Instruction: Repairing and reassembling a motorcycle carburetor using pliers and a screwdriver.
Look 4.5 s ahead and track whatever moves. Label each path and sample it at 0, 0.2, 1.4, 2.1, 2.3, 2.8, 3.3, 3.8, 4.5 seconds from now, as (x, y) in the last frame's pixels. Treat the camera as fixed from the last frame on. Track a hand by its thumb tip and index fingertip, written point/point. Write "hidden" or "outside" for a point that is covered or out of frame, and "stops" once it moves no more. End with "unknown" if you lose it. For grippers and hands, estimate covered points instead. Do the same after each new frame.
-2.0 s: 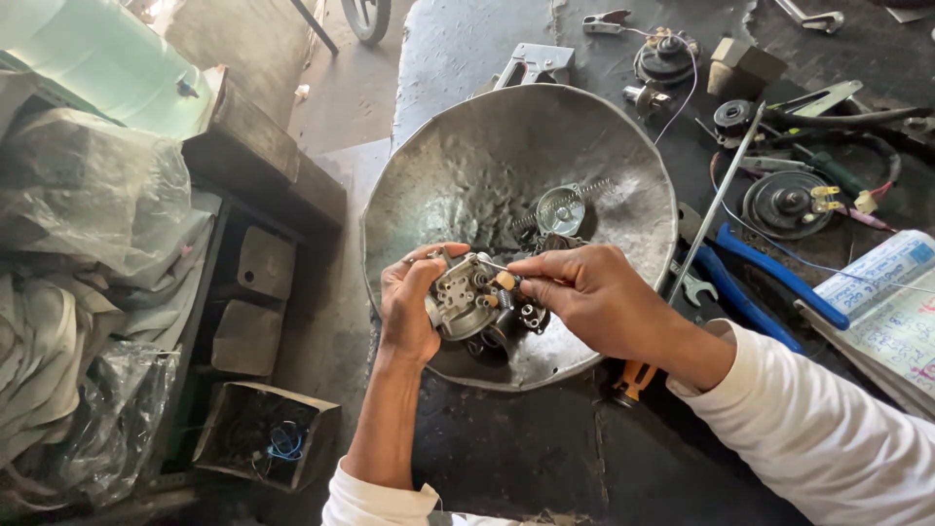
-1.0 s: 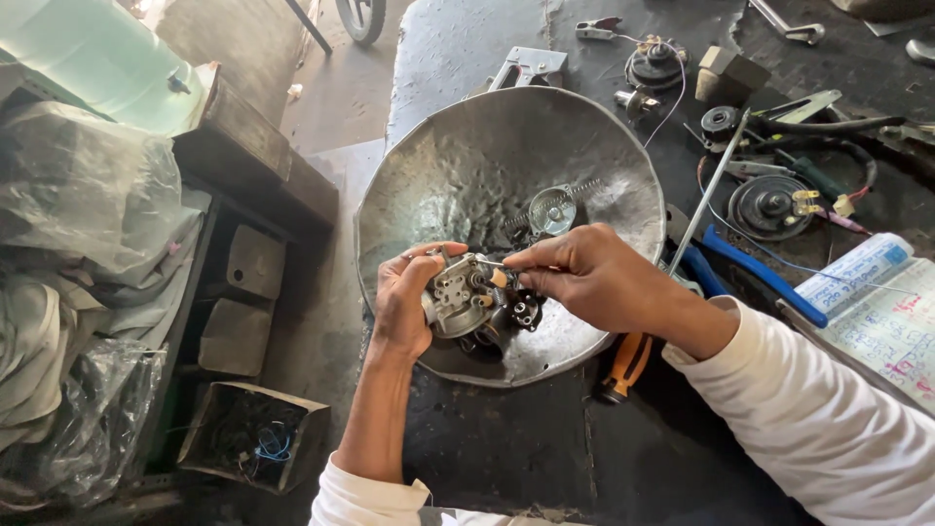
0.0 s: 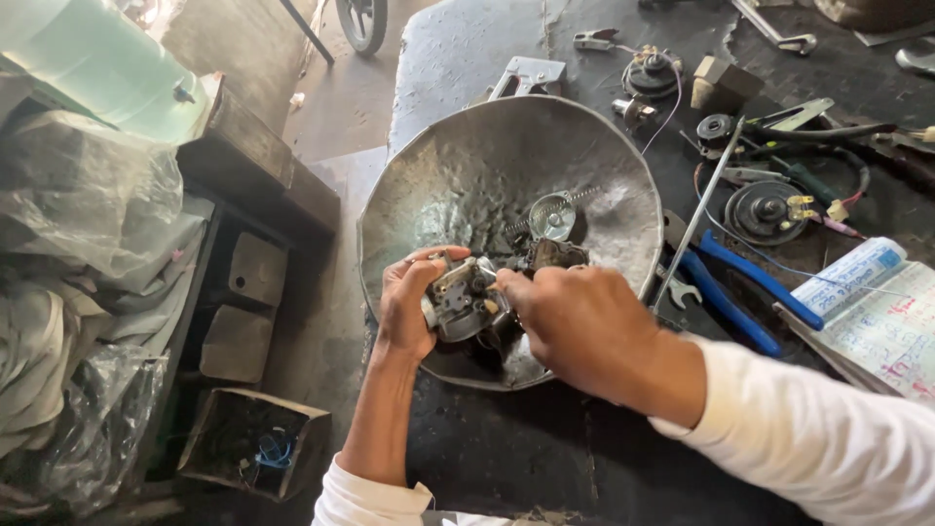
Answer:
metal carburetor body: (460, 301) (459, 303) (464, 301) (458, 292) (456, 291) (453, 284) (463, 278) stops
blue-handled pliers: (709, 267) (709, 267) (709, 267) (709, 267) (711, 259) (787, 226) (541, 348) (515, 333) (525, 334)
small red screwdriver: (491, 272) (490, 268) (507, 273) (717, 220) (744, 229) stops
left hand: (438, 264)/(462, 252) (440, 264)/(463, 254) (442, 268)/(466, 253) (429, 265)/(452, 245) stops
right hand: (523, 299)/(505, 284) (517, 284)/(502, 270) (534, 288)/(516, 277) (702, 244)/(727, 185) (718, 306)/(737, 237) (818, 248)/(822, 265) (557, 393)/(547, 394) (520, 373)/(513, 389) (536, 362)/(539, 381)

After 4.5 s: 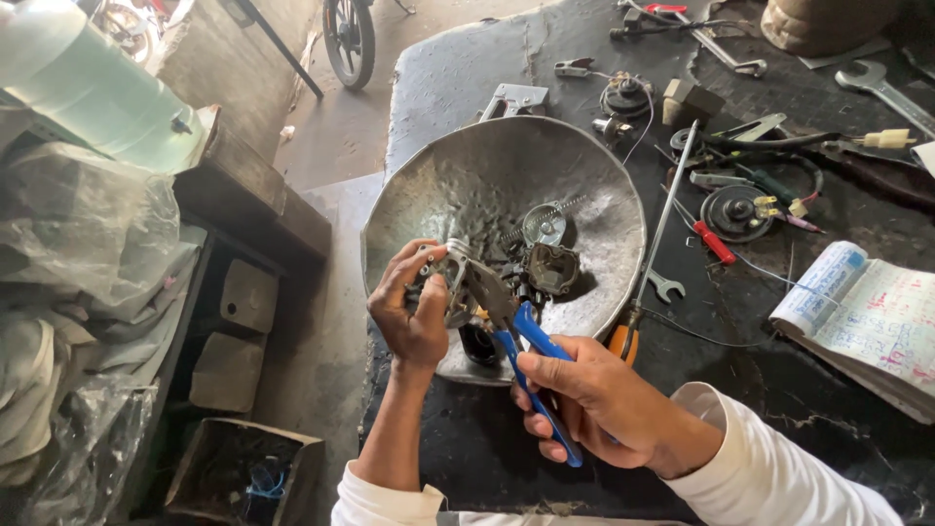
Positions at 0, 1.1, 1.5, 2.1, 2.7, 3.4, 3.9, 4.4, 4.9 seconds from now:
metal carburetor body: (450, 286) (425, 294) (442, 296) (446, 286) (456, 286) (455, 289) (455, 289) (461, 289) (463, 308)
blue-handled pliers: (516, 327) (585, 345) (626, 355) (698, 354) (746, 335) (657, 408) (573, 403) stops
long orange-handled screwdriver: (624, 342) (624, 342) (624, 342) (624, 342) (624, 342) (624, 342) (604, 352) (598, 362) (598, 362)
left hand: (437, 282)/(440, 250) (385, 268)/(400, 252) (408, 264)/(426, 254) (419, 250)/(439, 243) (429, 247)/(446, 247) (430, 248)/(446, 247) (422, 240)/(457, 251) (423, 242)/(456, 247) (424, 261)/(461, 263)
right hand: (526, 357)/(530, 377) (604, 388)/(613, 404) (665, 382)/(665, 410) (741, 380)/(733, 408) (764, 387)/(797, 400) (704, 480)/(714, 462) (599, 460)/(608, 414) (571, 309)/(569, 296) (568, 250)/(558, 216)

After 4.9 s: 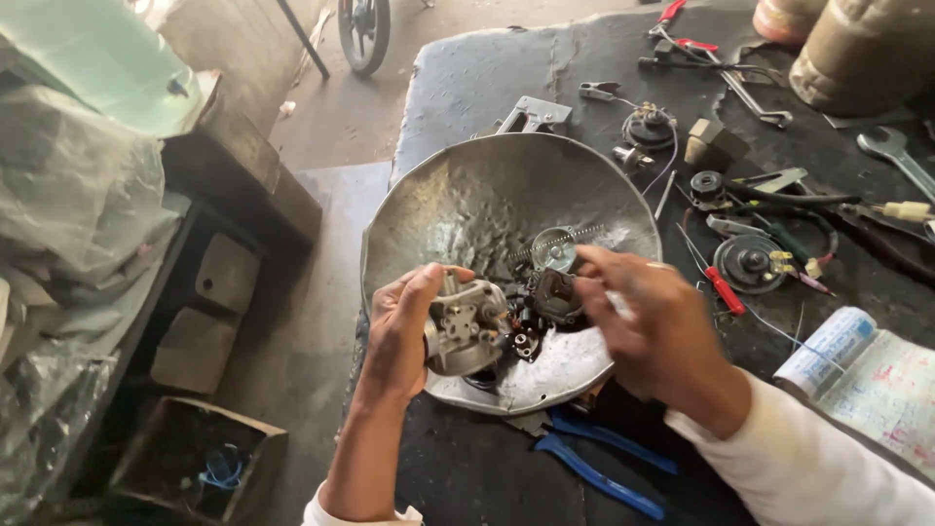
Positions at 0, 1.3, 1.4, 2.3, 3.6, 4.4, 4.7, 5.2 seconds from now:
metal carburetor body: (465, 326) (450, 290) (450, 290) (454, 293) (470, 289) (472, 284) (476, 297) (473, 294)
left hand: (432, 271)/(469, 277) (423, 238)/(452, 255) (424, 241)/(451, 254) (437, 243)/(454, 256) (445, 240)/(462, 245) (442, 234)/(462, 238) (452, 245)/(468, 250) (461, 251)/(471, 261)
right hand: (585, 284)/(580, 247) (638, 395)/(640, 380) (619, 418)/(620, 402) (574, 454)/(575, 424) (683, 348)/(708, 341) (670, 341)/(669, 336) (633, 368)/(639, 363) (665, 331)/(673, 326)

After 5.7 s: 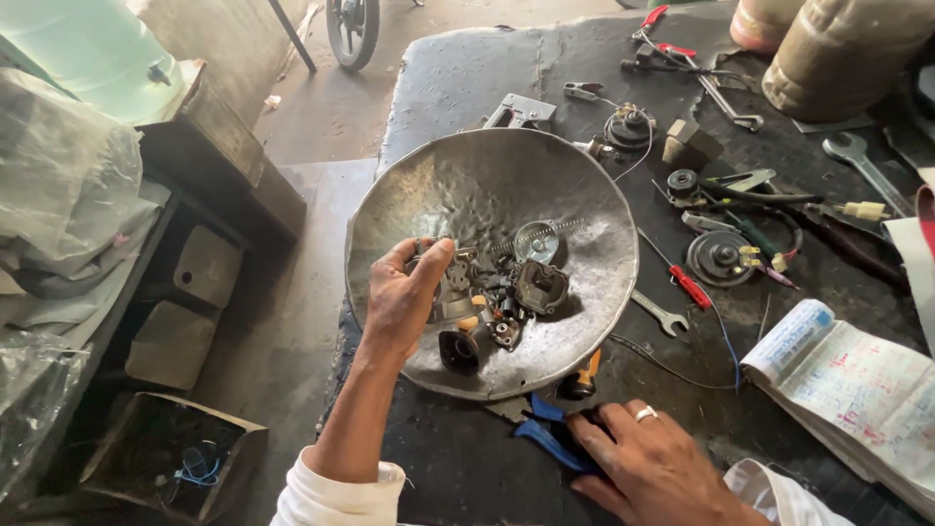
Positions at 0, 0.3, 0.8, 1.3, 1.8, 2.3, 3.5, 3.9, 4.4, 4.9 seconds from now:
metal carburetor body: (453, 286) (452, 286) (454, 290) (439, 273) (449, 297) (456, 298) (468, 293) (478, 300) (504, 325) (511, 339)
blue-handled pliers: (541, 421) (574, 421) (664, 417) (664, 380) (579, 336) (573, 338) (632, 299) (704, 350) (639, 423) (621, 414)
left hand: (445, 246)/(450, 250) (444, 245)/(450, 249) (441, 241)/(454, 247) (447, 267)/(436, 230) (458, 292)/(443, 248) (474, 308)/(451, 248) (434, 257)/(463, 245) (447, 291)/(487, 260) (478, 300)/(498, 288) (511, 336)/(509, 294)
right hand: (578, 490)/(573, 415) (609, 475)/(613, 442) (689, 479)/(675, 449) (660, 446)/(648, 427) (586, 388)/(589, 373) (579, 395)/(584, 387) (621, 343)/(629, 344) (690, 398)/(672, 378) (639, 477)/(644, 472) (629, 463)/(630, 440)

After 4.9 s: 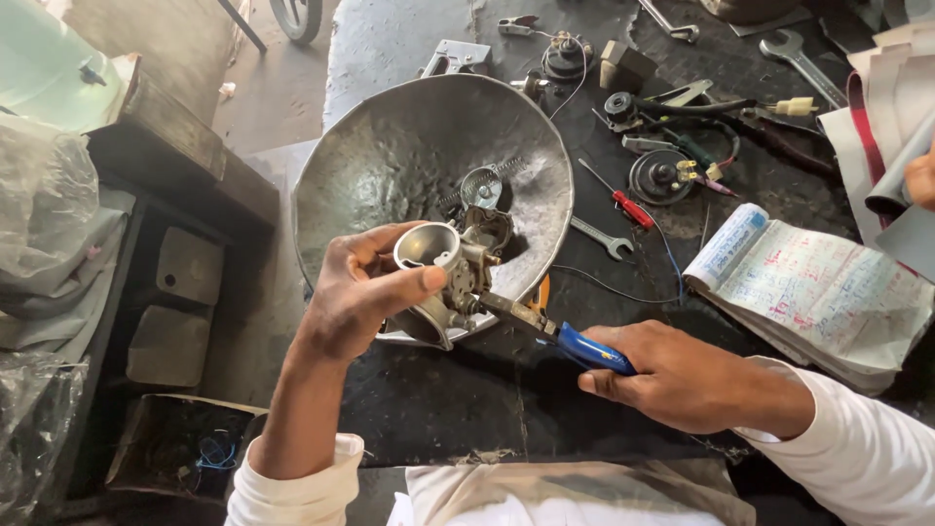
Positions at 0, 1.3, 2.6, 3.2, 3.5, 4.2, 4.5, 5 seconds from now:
metal carburetor body: (444, 281) (432, 291) (458, 322) (426, 293) (436, 338) (384, 234) (402, 247) (410, 253)
blue-handled pliers: (565, 338) (612, 332) (552, 381) (571, 361) stops
small red screwdriver: (624, 202) (624, 202) (624, 202) (624, 202) (624, 202) (662, 186) (656, 211) (523, 265)
left hand: (437, 276)/(442, 238) (406, 250)/(430, 259) (463, 302)/(452, 255) (398, 241)/(430, 265) (412, 293)/(448, 294) (362, 196)/(381, 213) (362, 208)/(391, 216) (370, 224)/(396, 217)
right hand: (580, 382)/(583, 362) (603, 379)/(607, 401) (563, 428)/(592, 423) (591, 404)/(614, 355) (603, 332)/(625, 302) (641, 180)/(652, 174) (616, 225)/(623, 221) (507, 269)/(498, 253)

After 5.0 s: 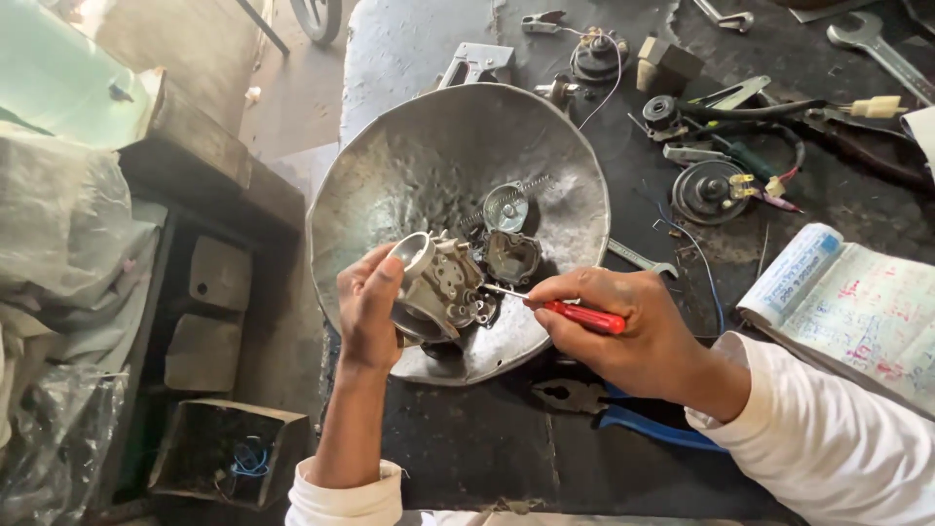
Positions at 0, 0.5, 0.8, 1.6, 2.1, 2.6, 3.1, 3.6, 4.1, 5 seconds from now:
metal carburetor body: (435, 288) (440, 292) (441, 293) (445, 303) (457, 304) (446, 305) (450, 303) (449, 305) (444, 306) (480, 339)
small red screwdriver: (562, 310) (567, 304) (571, 295) (587, 325) (601, 293) (633, 263) (592, 348) (631, 278) (594, 343) (593, 403)
left hand: (390, 260)/(420, 245) (407, 275)/(421, 247) (412, 282)/(418, 248) (417, 299)/(418, 255) (437, 304)/(431, 259) (415, 304)/(420, 256) (424, 301)/(424, 256) (424, 314)/(421, 257) (401, 294)/(415, 263) (446, 356)/(440, 313)
right hand: (544, 320)/(533, 300) (544, 312)/(534, 293) (549, 303)/(540, 293) (564, 328)/(553, 307) (567, 294)/(555, 299) (602, 264)/(586, 268) (567, 343)/(556, 320) (624, 262)/(616, 279) (576, 344)/(561, 321) (563, 375)/(564, 345)

